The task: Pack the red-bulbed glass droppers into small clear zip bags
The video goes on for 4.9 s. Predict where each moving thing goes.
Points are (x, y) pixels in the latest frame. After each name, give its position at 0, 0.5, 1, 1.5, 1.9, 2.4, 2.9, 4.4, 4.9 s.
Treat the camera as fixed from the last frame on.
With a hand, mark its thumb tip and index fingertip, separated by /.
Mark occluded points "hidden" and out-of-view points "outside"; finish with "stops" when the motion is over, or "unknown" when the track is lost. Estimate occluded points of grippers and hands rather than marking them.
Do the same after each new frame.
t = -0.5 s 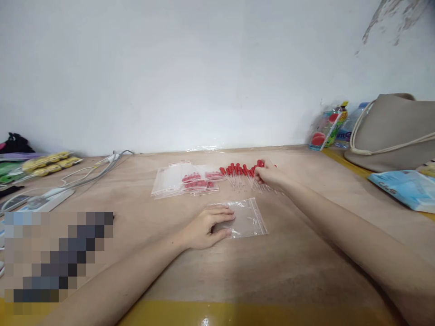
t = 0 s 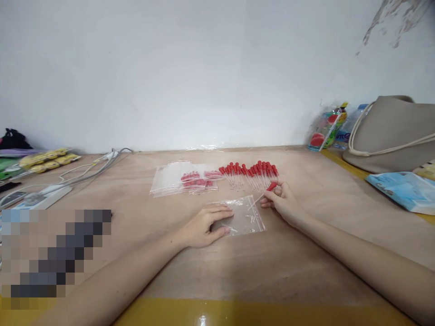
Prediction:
red-bulbed glass dropper: (264, 195) (253, 211) (244, 216) (247, 222) stops
red-bulbed glass dropper: hidden hidden hidden hidden hidden hidden (272, 181) (255, 210) (246, 218)
right hand: (263, 191)/(271, 183) (261, 214)/(262, 207) (257, 215)/(254, 216) (262, 207)/(259, 210) (236, 180)/(236, 181) (229, 179)/(226, 175) (264, 191)/(268, 166) (266, 212)/(269, 207) (265, 219)/(260, 217)

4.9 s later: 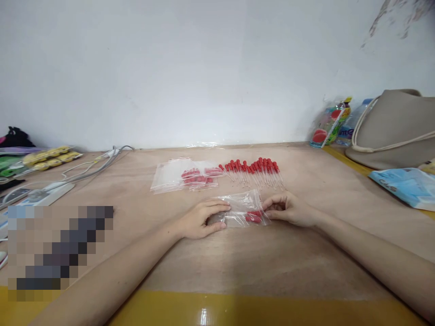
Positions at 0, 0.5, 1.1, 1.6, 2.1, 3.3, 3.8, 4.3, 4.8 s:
red-bulbed glass dropper: hidden hidden hidden (250, 166) (272, 183) (241, 210) stops
red-bulbed glass dropper: hidden hidden hidden hidden hidden hidden hidden (277, 179) (257, 195)
right hand: (265, 215)/(260, 213) (259, 209)/(253, 194) (247, 168)/(247, 166) (248, 163)/(248, 165) (273, 178)/(280, 173) (254, 178)/(256, 177) (240, 172)/(241, 172) (274, 179)/(281, 164) (263, 192)/(267, 190)

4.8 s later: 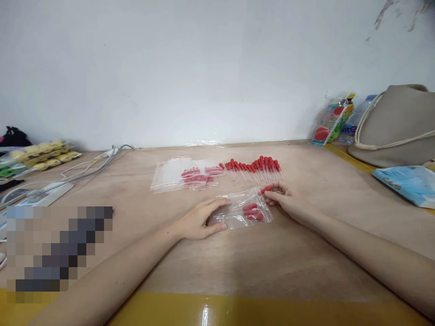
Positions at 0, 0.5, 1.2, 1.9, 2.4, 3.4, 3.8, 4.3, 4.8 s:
small clear zip bag: (245, 208) (245, 209) (245, 209) (245, 208) (245, 209) (245, 209) (245, 209) (245, 209) (248, 190)
red-bulbed glass dropper: (258, 194) (243, 204) (240, 203) (241, 204) (241, 205) (241, 205) (241, 205) (241, 204) hidden
red-bulbed glass dropper: hidden hidden (228, 170) (274, 174) (271, 182) (252, 198) (242, 201) (240, 201) hidden
left hand: (225, 228)/(232, 204) (226, 228)/(233, 204) (227, 228)/(234, 207) (227, 228)/(234, 207) (226, 228)/(234, 206) (226, 228)/(233, 203) (226, 227)/(233, 204) (226, 227)/(234, 204) (220, 201)/(220, 186)
right hand: (264, 192)/(268, 189) (254, 200)/(253, 203) (229, 174)/(227, 170) (267, 182)/(271, 157) (268, 181)/(281, 176) (259, 198)/(263, 195) (253, 195)/(253, 200) (254, 195)/(262, 202) (264, 186)/(257, 182)

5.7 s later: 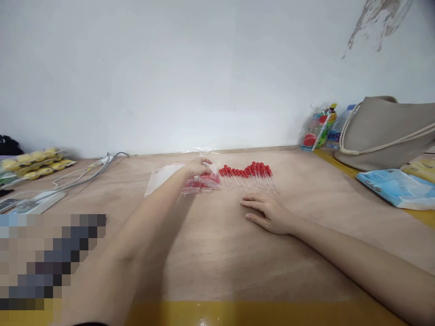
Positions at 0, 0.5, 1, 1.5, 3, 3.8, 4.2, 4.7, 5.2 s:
small clear zip bag: hidden (165, 180) (165, 174) (222, 213) (232, 218) (226, 213) (231, 213) (233, 213) (235, 214)
red-bulbed glass dropper: hidden hidden hidden hidden (262, 192) (242, 211) (242, 212) (237, 223) (236, 222)
left hand: (213, 173)/(213, 165) (169, 179)/(164, 179) (159, 175)/(161, 175) (227, 221)/(225, 210) (228, 229)/(227, 209) (228, 226)/(227, 207) (219, 226)/(227, 212) (218, 227)/(227, 217) (218, 226)/(228, 218)
right hand: (249, 217)/(239, 204) (248, 216)/(239, 205) (248, 217)/(240, 205) (248, 214)/(239, 205) (261, 189)/(267, 174) (253, 211)/(255, 210) (251, 214)/(251, 213) (254, 221)/(247, 224) (236, 177)/(236, 177)

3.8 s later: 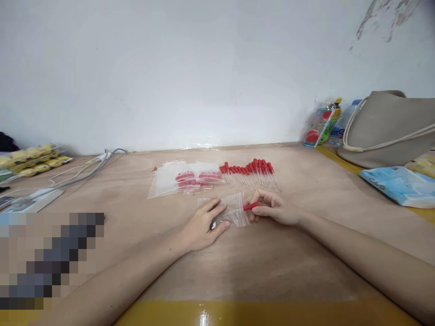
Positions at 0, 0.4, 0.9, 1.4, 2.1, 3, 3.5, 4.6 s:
small clear zip bag: (226, 211) (231, 211) (233, 211) stops
red-bulbed glass dropper: (243, 209) (243, 210) (238, 221) stops
red-bulbed glass dropper: hidden hidden hidden hidden (247, 167) (245, 208) (234, 214) (233, 216)
left hand: (228, 224)/(227, 205) (219, 225)/(227, 210) (218, 226)/(227, 215) (218, 224)/(228, 216) (217, 225)/(228, 217) (218, 225)/(226, 203) (218, 225)/(227, 213) (217, 226)/(227, 214)
right hand: (254, 209)/(256, 208) (252, 212)/(252, 211) (255, 219)/(248, 222) (236, 174)/(236, 174) (244, 159)/(247, 155) (252, 210)/(251, 206) (254, 198)/(249, 199) (255, 181)/(262, 160)

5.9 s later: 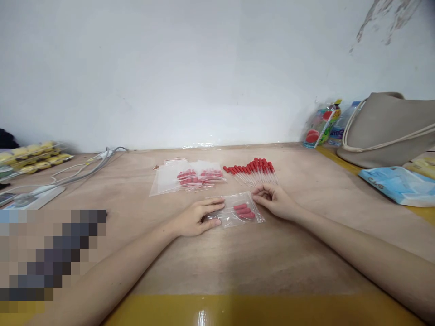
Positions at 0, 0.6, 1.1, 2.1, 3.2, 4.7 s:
red-bulbed glass dropper: hidden hidden (257, 178) (244, 199) (235, 205) (233, 206)
right hand: (254, 198)/(254, 197) (225, 171)/(232, 174) (254, 182)/(255, 162) (253, 197)/(251, 193) (247, 204)/(243, 211) (258, 183)/(271, 165)

